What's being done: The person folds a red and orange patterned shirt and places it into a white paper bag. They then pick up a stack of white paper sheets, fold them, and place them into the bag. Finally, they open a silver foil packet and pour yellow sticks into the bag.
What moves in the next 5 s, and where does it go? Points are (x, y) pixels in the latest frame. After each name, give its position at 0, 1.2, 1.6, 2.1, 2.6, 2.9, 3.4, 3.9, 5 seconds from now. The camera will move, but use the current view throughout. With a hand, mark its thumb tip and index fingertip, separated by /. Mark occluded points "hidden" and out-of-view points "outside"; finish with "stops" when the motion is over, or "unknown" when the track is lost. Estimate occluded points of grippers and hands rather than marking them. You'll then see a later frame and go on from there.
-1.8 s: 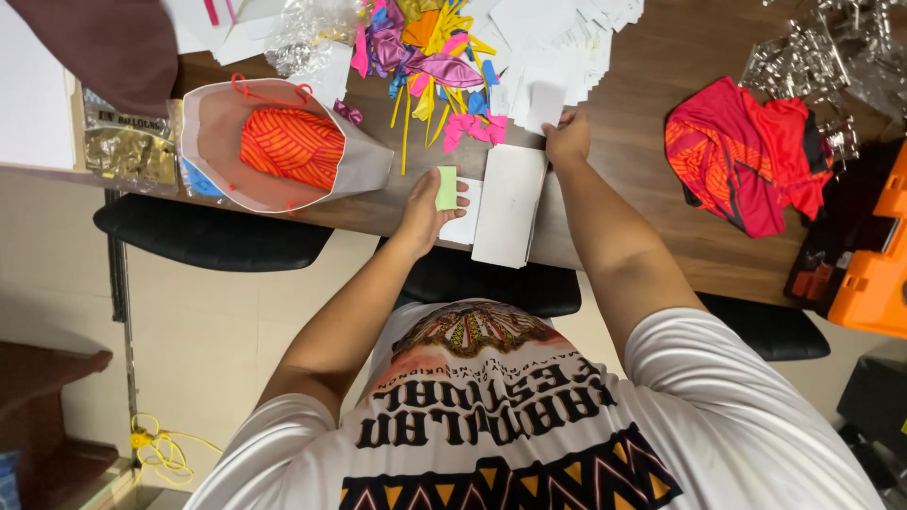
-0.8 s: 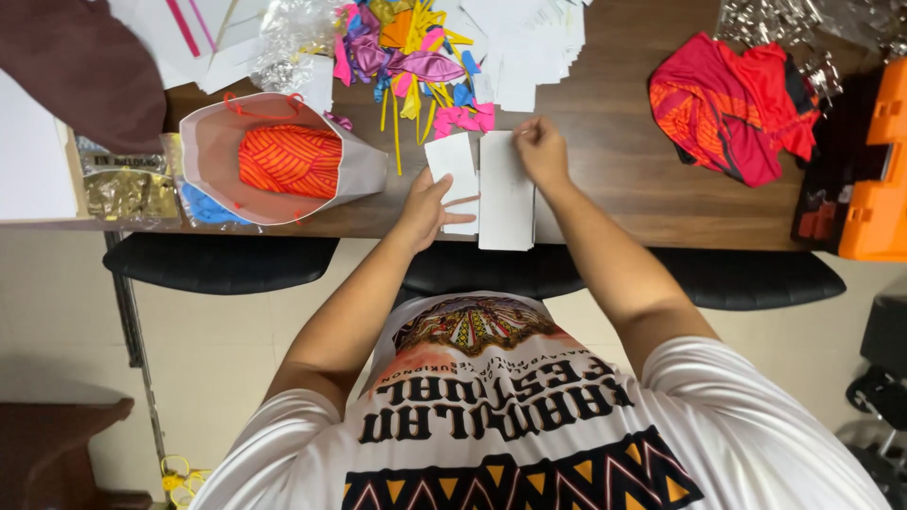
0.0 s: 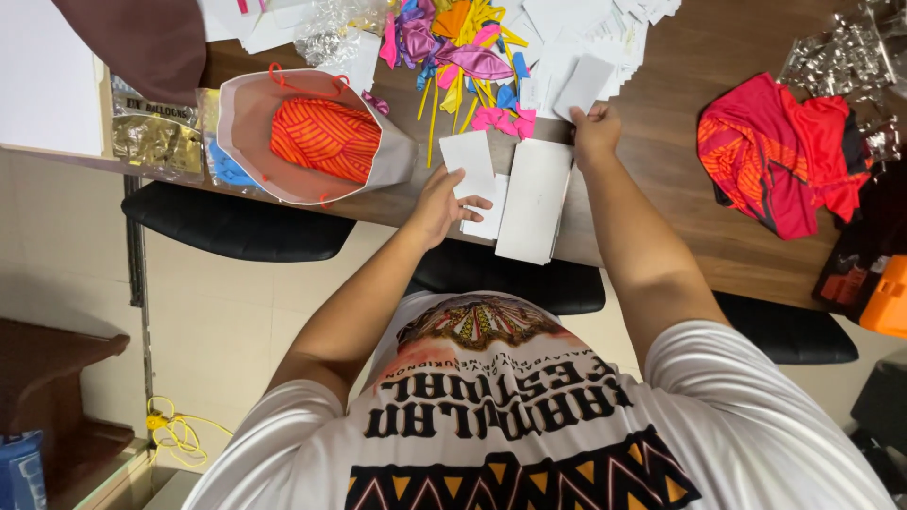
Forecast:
stack of small paper cards: (468, 164) (504, 165) (468, 175) (463, 169) (486, 163) (498, 161) (505, 171) (485, 178) (495, 178)
white paper card: (582, 88) (514, 165) hidden hidden hidden hidden hidden hidden hidden
white printed paper slip: hidden hidden (555, 94) (568, 91) (600, 119) (535, 165) (509, 170) hidden hidden
left hand: (460, 170)/(473, 162) (503, 175)/(514, 173) (470, 191)/(475, 182) (466, 186)/(471, 177) (488, 181)/(494, 172) (498, 168)/(511, 172) (500, 190)/(509, 179) (486, 203)/(492, 189) (494, 199)/(500, 186)
right hand: (571, 108)/(589, 112) (516, 195)/(537, 180) (557, 118)/(573, 112) (563, 110)/(584, 109) (597, 133)/(600, 128) (543, 180)/(548, 170) (523, 189)/(538, 168) (566, 110)/(597, 120) (626, 156)/(630, 160)

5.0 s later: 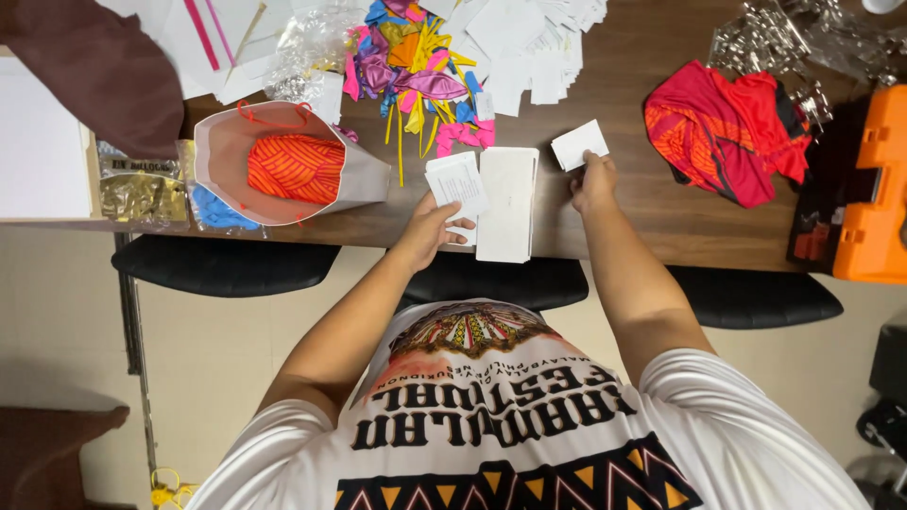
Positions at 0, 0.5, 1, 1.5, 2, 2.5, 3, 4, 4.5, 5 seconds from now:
stack of small paper cards: (456, 184) (469, 183) (473, 185) (474, 191) (461, 192) (451, 186) (449, 179) (467, 167) (449, 161) (460, 172)
white paper card: (578, 144) (516, 192) (477, 190) hidden hidden hidden hidden hidden hidden hidden
white paper card: hidden hidden hidden hidden hidden (524, 71) (533, 71) (581, 133) (487, 172) (469, 178)
left hand: (457, 204)/(463, 191) (469, 199)/(479, 190) (456, 186)/(478, 188) (440, 180)/(481, 192) (456, 206)/(468, 201) (450, 202)/(455, 197) (450, 195)/(455, 186) (468, 186)/(474, 178) (448, 175)/(459, 174) (449, 177)/(467, 178)
right hand: (587, 152)/(592, 155) (531, 193)/(538, 186) (482, 195)/(510, 167) (476, 198)/(480, 173) (510, 157)/(507, 157) (522, 101)/(529, 99) (529, 96)/(543, 99) (581, 141)/(582, 137) (499, 182)/(500, 177) (485, 194)/(489, 173)

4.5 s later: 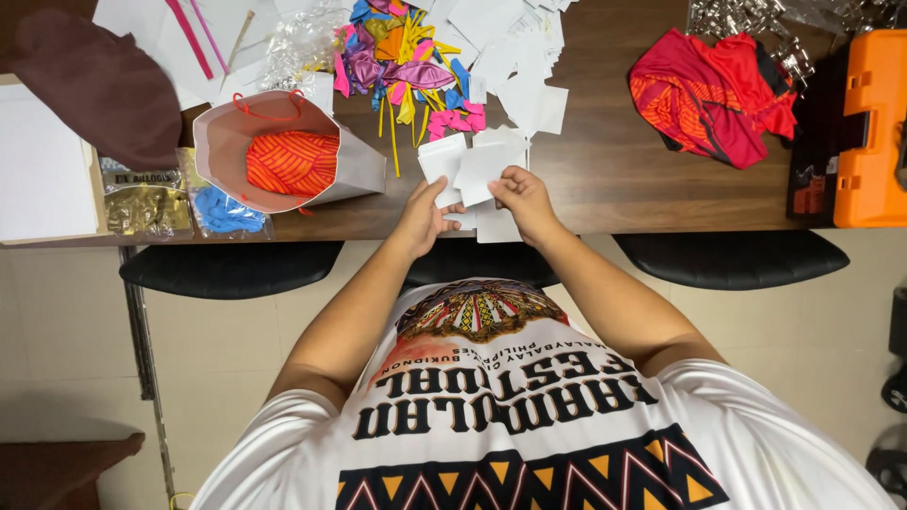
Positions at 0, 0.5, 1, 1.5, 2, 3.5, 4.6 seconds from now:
stack of small paper cards: (442, 164) (454, 174) (448, 176) (451, 172) (472, 180) (459, 177) (453, 180)
white paper card: (480, 173) (463, 180) (485, 152) (453, 171) hidden hidden hidden
left hand: (442, 178)/(453, 177) (443, 180)/(461, 180) (440, 187)/(458, 180) (449, 188)/(459, 179) (468, 198)/(475, 190) (453, 192)/(463, 182) (452, 194)/(455, 191)
right hand: (493, 183)/(494, 177) (481, 195)/(483, 174) (499, 168)/(505, 165) (484, 179)/(484, 172) (530, 136)/(556, 134) (513, 171)/(521, 171) (539, 112)/(548, 106)

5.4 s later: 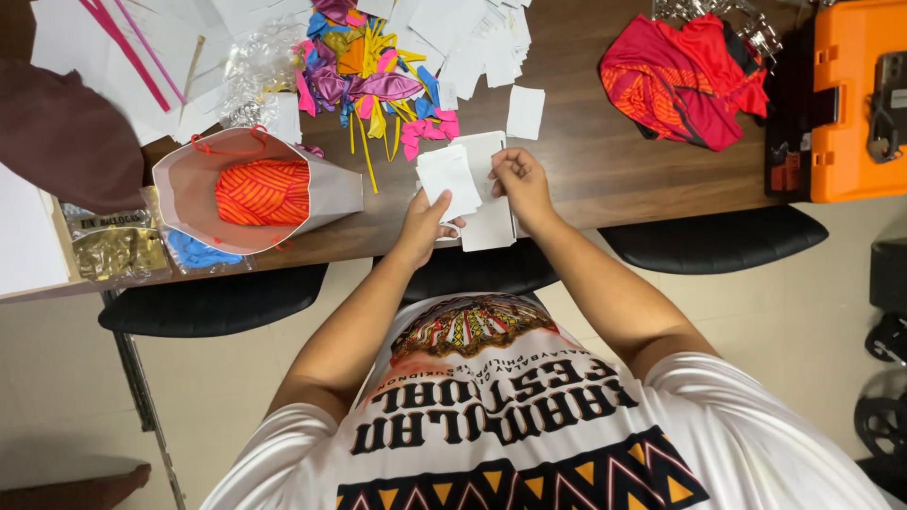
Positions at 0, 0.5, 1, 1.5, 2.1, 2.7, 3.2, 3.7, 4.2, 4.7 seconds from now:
stack of small paper cards: (448, 181) (422, 193) (417, 184) (400, 177) (428, 190) (448, 188) (447, 185) (450, 214) (438, 207) (442, 208)
white paper card: (526, 112) (518, 112) (542, 118) (497, 162) (464, 200) hidden hidden hidden hidden hidden
left hand: (447, 191)/(454, 188) (409, 209)/(424, 201) (405, 197)/(420, 190) (393, 195)/(403, 183) (434, 207)/(441, 196) (451, 210)/(451, 194) (449, 205)/(438, 176) (456, 235)/(436, 174) (450, 210)/(455, 175) (458, 226)/(455, 184)
right hand: (495, 164)/(495, 160) (507, 130)/(546, 125) (532, 133)/(543, 123) (510, 171)/(508, 145) (478, 199)/(479, 182) (455, 205)/(483, 174) (469, 190)/(474, 170) (462, 209)/(448, 181) (480, 172)/(432, 181) (488, 155)/(436, 175)

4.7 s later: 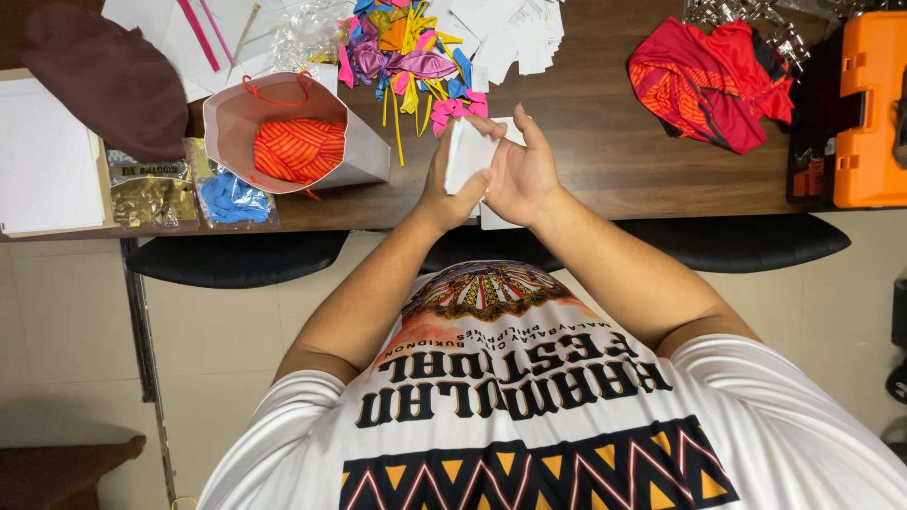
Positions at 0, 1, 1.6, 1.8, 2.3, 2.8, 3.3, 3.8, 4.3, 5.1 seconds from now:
stack of small paper cards: (471, 156) (442, 144) (451, 155) (457, 159) (480, 125) (487, 130) (485, 141) (478, 166) (477, 167) (448, 172)
left hand: (486, 175)/(487, 130) (409, 115)/(442, 87) (419, 126)/(458, 112) (438, 131)/(475, 119) (456, 135)/(456, 118) (471, 139)/(464, 109) (473, 161)/(469, 134) (461, 177)/(469, 157) (459, 180)/(466, 167) (437, 186)/(435, 181)
right hand: (521, 107)/(468, 123) (465, 179)/(461, 155) (484, 132)/(487, 122) (472, 152)/(458, 146) (481, 141)/(478, 125) (514, 116)/(477, 109) (496, 125)/(486, 113) (484, 153)/(474, 149) (480, 158)/(471, 155) (489, 162)/(488, 164)

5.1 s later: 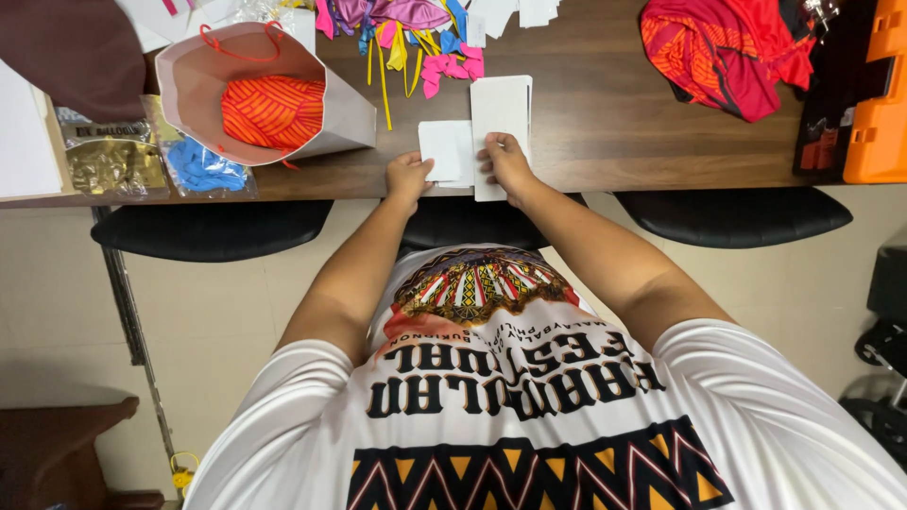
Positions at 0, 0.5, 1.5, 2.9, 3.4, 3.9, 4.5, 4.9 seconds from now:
stack of small paper cards: (445, 152) (463, 142) stops
packet of blue balloons: (203, 162) (203, 162) (203, 162) (203, 162) (272, 129) (303, 130) (339, 119) (360, 103)
left hand: (432, 160)/(430, 155) (439, 170)/(428, 161) (398, 193)/(398, 184) (320, 182)/(318, 170) (289, 146)/(272, 127) (303, 149)/(300, 141) (321, 136)/(310, 123) (283, 133)/(274, 122)
right hand: (488, 136)/(486, 138) (525, 174)/(523, 169) (494, 166)/(490, 157) (449, 178)/(439, 169) (372, 153)/(372, 132) (366, 143)/(366, 130) (380, 140)/(376, 114) (391, 135)/(407, 122)

